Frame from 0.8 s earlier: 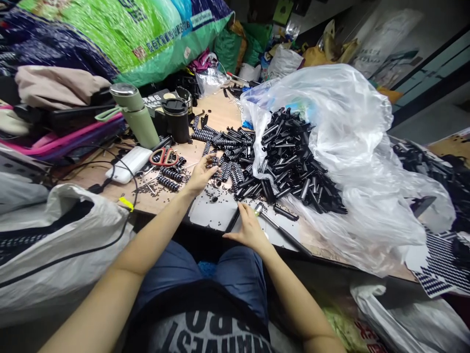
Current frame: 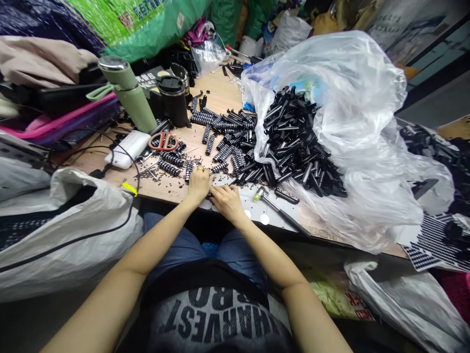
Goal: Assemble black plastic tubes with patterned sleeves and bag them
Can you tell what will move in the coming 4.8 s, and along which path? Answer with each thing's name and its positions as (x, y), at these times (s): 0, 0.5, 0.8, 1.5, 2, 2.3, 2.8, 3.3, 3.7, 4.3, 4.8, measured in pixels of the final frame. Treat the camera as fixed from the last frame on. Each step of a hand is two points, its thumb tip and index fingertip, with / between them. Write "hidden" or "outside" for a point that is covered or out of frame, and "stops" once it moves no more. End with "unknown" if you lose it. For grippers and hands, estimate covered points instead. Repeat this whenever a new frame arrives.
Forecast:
dotted patterned sleeve: hidden hidden hidden (218, 181) (216, 181) (215, 182) (210, 181) (208, 180) (212, 176) (204, 170) (198, 168)
left hand: (212, 174)/(211, 175) (204, 173)/(203, 176) (215, 181)/(215, 178) (219, 184)/(221, 180) (218, 185)/(218, 180) (217, 186)/(218, 181) (218, 184)/(215, 169) (215, 179)/(214, 173) (216, 178)/(215, 168) (210, 170)/(209, 160) (203, 167)/(204, 162)
right hand: (211, 197)/(208, 190) (220, 186)/(219, 185) (218, 186)/(218, 185) (220, 175)/(218, 177) (218, 175)/(217, 177) (217, 178)/(216, 177) (219, 179)/(214, 175) (225, 170)/(222, 169) (216, 172)/(217, 165) (214, 165)/(206, 160) (217, 135)/(214, 136)

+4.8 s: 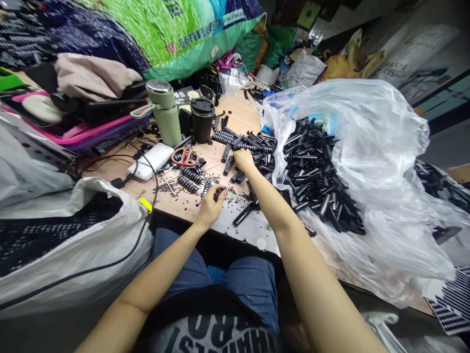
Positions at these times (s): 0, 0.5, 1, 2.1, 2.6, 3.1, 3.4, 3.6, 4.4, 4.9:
small hammer with yellow-green head: (294, 243) (294, 243) (294, 243) (294, 243) (294, 243) (294, 243) (294, 243) (294, 243) (286, 234) (279, 234)
black plastic tube: (244, 214) (244, 214) (244, 214) (247, 215) (264, 238) (269, 244) (269, 243) (267, 241) (261, 229) (247, 228)
dotted patterned sleeve: (219, 192) (228, 196) (228, 195) (224, 209) (248, 220) (257, 236) (259, 237) (258, 236) (255, 226) (243, 226)
left hand: (226, 192)/(225, 186) (234, 198)/(233, 188) (232, 196)/(232, 186) (229, 201)/(228, 198) (266, 230)/(254, 223) (267, 217)/(265, 214) (272, 218)/(268, 220) (269, 217)/(269, 218) (250, 228)/(260, 223) (267, 247)/(265, 222)
right hand: (237, 157)/(233, 157) (234, 193)/(231, 187) (231, 173)/(224, 169) (235, 229)/(233, 223) (254, 254)/(266, 218) (250, 263)/(271, 215) (250, 255)/(271, 216) (252, 252)/(271, 217) (296, 252)/(291, 255) (290, 259)/(280, 258)

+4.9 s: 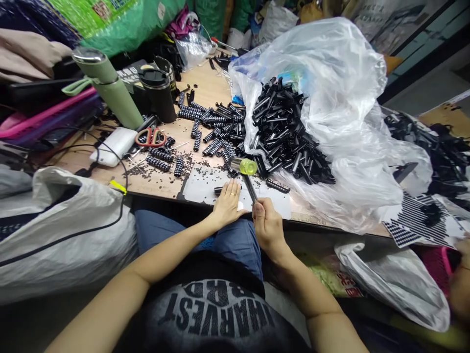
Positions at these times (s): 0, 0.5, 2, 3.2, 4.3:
small hammer with yellow-green head: (251, 190) (261, 186) (277, 200) stops
black plastic tube: (222, 190) (207, 168) hidden hidden hidden
dotted patterned sleeve: (220, 191) (210, 169) hidden hidden hidden
black plastic tube: hidden hidden hidden (230, 194) (246, 194)
dotted patterned sleeve: hidden hidden (204, 118) (228, 179) (222, 182)
left hand: (245, 206)/(241, 184) (205, 175)/(213, 166) (208, 130)/(208, 122) (238, 185)/(231, 186) (224, 163)/(228, 166)
right hand: (253, 203)/(248, 206) (262, 198)/(262, 206) (254, 140)/(256, 139) (224, 207)/(233, 173) (233, 214)/(256, 173)

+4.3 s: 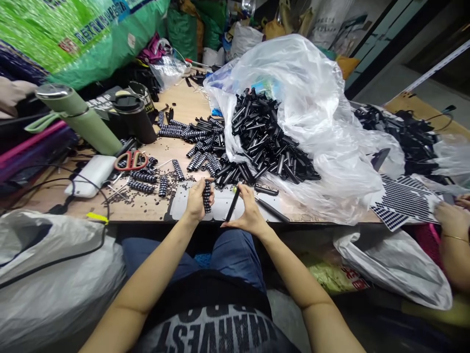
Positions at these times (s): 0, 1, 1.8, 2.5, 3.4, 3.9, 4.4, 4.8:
small hammer with yellow-green head: (266, 206) (266, 206) (255, 203) (219, 214) (250, 207) (263, 213) stops
black plastic tube: (233, 205) (217, 204) (223, 199) (208, 205) hidden hidden hidden hidden
dotted patterned sleeve: (207, 196) (214, 206) (221, 200) (207, 205) hidden hidden hidden hidden
black plastic tube: hidden hidden hidden hidden hidden (221, 175) (217, 184) (232, 202)
dotted patterned sleeve: hidden hidden hidden hidden hidden (190, 169) (205, 184) (200, 197)
left hand: (206, 178)/(212, 179) (221, 183)/(225, 192) (214, 204)/(224, 197) (229, 210)/(231, 197) (180, 165)/(171, 159) (198, 171)/(197, 168) (213, 189)/(210, 185) (201, 197)/(197, 192)
right hand: (222, 228)/(239, 182) (209, 224)/(217, 184) (256, 213)/(255, 217) (232, 222)/(232, 229) (257, 205)/(259, 201) (218, 167)/(218, 169) (212, 201)/(217, 167) (222, 219)/(235, 182)

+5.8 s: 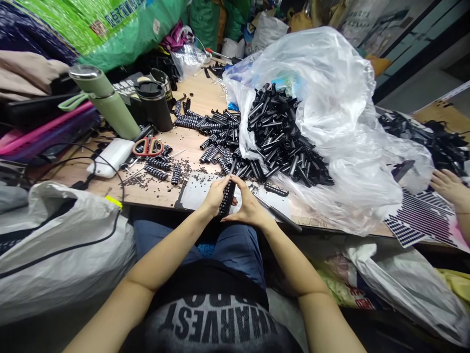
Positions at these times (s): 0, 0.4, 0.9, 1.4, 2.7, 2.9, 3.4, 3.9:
small hammer with yellow-green head: (276, 212) (276, 212) (262, 204) (251, 195) (263, 203) stops
black plastic tube: (230, 197) (228, 197) (231, 194) (217, 197) hidden hidden hidden hidden
dotted patterned sleeve: (225, 198) (225, 199) (229, 195) (216, 197) hidden hidden hidden hidden
black plastic tube: hidden hidden hidden hidden hidden (233, 166) (224, 178) (229, 187)
dotted patterned sleeve: hidden hidden hidden hidden (201, 150) (195, 163) (213, 172) (217, 187)
left hand: (232, 172)/(233, 184) (233, 180)/(236, 185) (224, 197)/(232, 191) (239, 208)/(237, 190) (204, 154)/(201, 152) (201, 161)/(199, 160) (229, 172)/(219, 176) (222, 169)/(227, 166)
right hand: (222, 221)/(231, 176) (220, 212)/(231, 180) (267, 207)/(269, 210) (252, 206)/(249, 211) (244, 175)/(238, 171) (237, 163)/(231, 163) (221, 196)/(221, 166) (218, 212)/(231, 165)

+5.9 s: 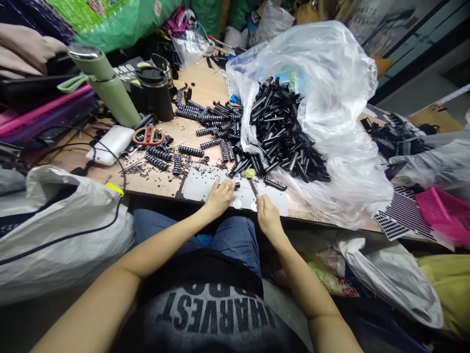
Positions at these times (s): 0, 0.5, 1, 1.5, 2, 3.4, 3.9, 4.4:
small hammer with yellow-green head: (255, 191) (243, 189) (269, 195) (261, 195) stops
black plastic tube: (232, 186) (218, 185) hidden hidden hidden hidden hidden hidden
dotted patterned sleeve: (230, 187) (216, 185) hidden hidden hidden hidden hidden hidden
black plastic tube: hidden hidden hidden (245, 165) (226, 143) (228, 184) (235, 189) (231, 187)
dotted patterned sleeve: (191, 151) (191, 151) (191, 151) (200, 149) (210, 144) (223, 188) (233, 191) (229, 188)
left hand: (235, 195)/(237, 182) (232, 188)/(238, 179) (142, 150)/(127, 137) (204, 148)/(201, 142) (215, 151)/(212, 149) (233, 167)/(233, 173) (236, 190)/(238, 178) (225, 191)/(234, 185)
right hand: (257, 197)/(254, 204) (246, 197)/(245, 206) (271, 198)/(273, 202) (244, 162)/(243, 160) (227, 137)/(227, 141) (220, 205)/(230, 164) (228, 199)/(240, 175) (261, 200)/(259, 206)

